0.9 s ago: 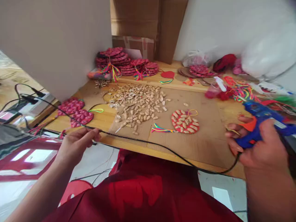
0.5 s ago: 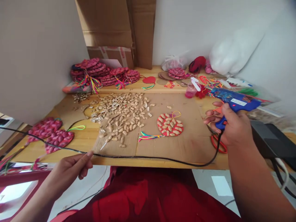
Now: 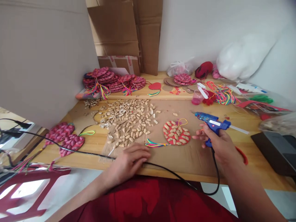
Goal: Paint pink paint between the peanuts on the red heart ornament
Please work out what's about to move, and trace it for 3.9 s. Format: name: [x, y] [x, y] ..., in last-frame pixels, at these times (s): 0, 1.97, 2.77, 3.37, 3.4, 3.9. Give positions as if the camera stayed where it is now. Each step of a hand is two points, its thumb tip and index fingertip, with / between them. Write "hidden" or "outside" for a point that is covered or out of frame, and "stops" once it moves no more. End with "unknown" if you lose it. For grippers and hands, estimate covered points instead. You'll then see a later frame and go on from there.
blue hot glue gun: [213, 124] [125, 95] [116, 108] [111, 116] [108, 117] [59, 116]
black power cord: [153, 164] [137, 161] [137, 161] [137, 161] [137, 161] [116, 158]
left hand: [145, 159]/[151, 157] [116, 148]/[126, 135] [126, 145]/[131, 143] [120, 140]/[115, 124] [119, 140]/[115, 125] [67, 118]/[72, 118]
right hand: [201, 125]/[200, 126] [118, 114]/[119, 102] unknown

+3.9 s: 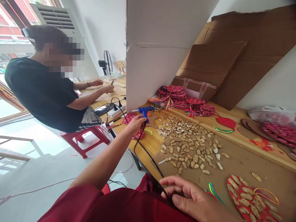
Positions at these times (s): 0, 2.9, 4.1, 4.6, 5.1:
right hand: [174, 195]/[163, 182] [176, 194]/[170, 192] [153, 131]/[153, 124] [153, 131]/[153, 124] [155, 138]/[155, 134]

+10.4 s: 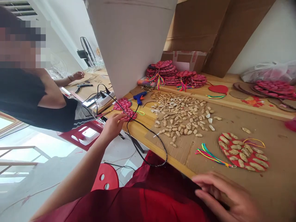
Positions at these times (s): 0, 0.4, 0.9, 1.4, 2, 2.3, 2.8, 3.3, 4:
black power cord: [160, 139] [158, 138] [159, 125] [160, 112] [161, 110] [165, 111] [167, 113] [159, 109] [159, 109]
left hand: [125, 119]/[128, 117] [131, 123]/[129, 120] [128, 123]/[128, 119] [141, 127]/[140, 121] [157, 132]/[160, 126] [159, 133]/[162, 128] [162, 131]/[165, 125] [169, 119]/[175, 118] [181, 127]/[188, 126]

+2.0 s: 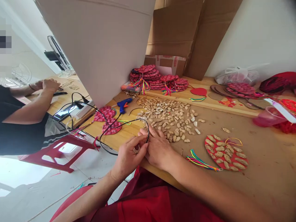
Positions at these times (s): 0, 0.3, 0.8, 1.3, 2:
black power cord: [147, 125] [151, 124] [153, 126] [144, 123] [144, 123]
left hand: [145, 145]/[148, 137] [147, 145]/[150, 138] [151, 142]/[153, 135] [157, 127]/[163, 125] [170, 135]/[177, 133]
right hand: [143, 147]/[138, 135] [154, 141]/[148, 132] [164, 132]/[158, 123] [181, 174]/[174, 168] [202, 167]/[193, 160]

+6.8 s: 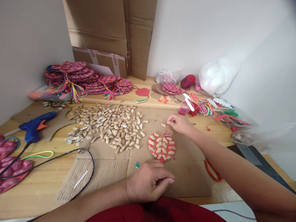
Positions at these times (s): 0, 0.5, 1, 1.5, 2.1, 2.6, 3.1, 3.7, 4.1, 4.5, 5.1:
red heart ornament with peanuts: [162, 147] [162, 147] [162, 147] [162, 147] [162, 147] [162, 147] [161, 146] [173, 130] [174, 134] [159, 134] [157, 133]
left hand: [172, 181]/[174, 183] [169, 174]/[170, 178] [169, 172]/[171, 178] [169, 171]/[172, 176] [168, 171]/[172, 175] [172, 179]/[168, 186] [169, 180]/[171, 182] [161, 157]/[166, 159] [159, 152]/[157, 139] [161, 150]/[160, 149] [162, 149]/[160, 146]
right hand: [166, 122]/[168, 119] [165, 123]/[165, 119] [187, 120]/[185, 119] [212, 117]/[212, 116] [208, 122]/[211, 124] [172, 132]/[177, 136] [168, 135]/[173, 140] [184, 128]/[183, 129] [189, 130]/[186, 126] [176, 135]/[171, 136] [165, 147]/[167, 151]

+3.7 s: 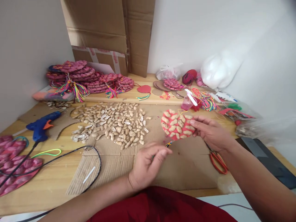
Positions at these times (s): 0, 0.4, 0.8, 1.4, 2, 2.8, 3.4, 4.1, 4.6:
red heart ornament with peanuts: [178, 125] [179, 128] [164, 128] [162, 128] [162, 127] [163, 128] [163, 128] [159, 129] [160, 130]
left hand: [167, 151]/[172, 153] [165, 146]/[162, 133] [167, 144]/[165, 143] [167, 143]/[165, 140] [168, 143]/[164, 141] [168, 143]/[165, 142] [169, 145]/[165, 141] [170, 148]/[168, 144] [170, 150]/[167, 147]
right hand: [189, 122]/[187, 123] [195, 123]/[191, 120] [182, 129]/[175, 131] [171, 142]/[172, 146] [186, 139]/[184, 141] [204, 128]/[204, 130] unknown

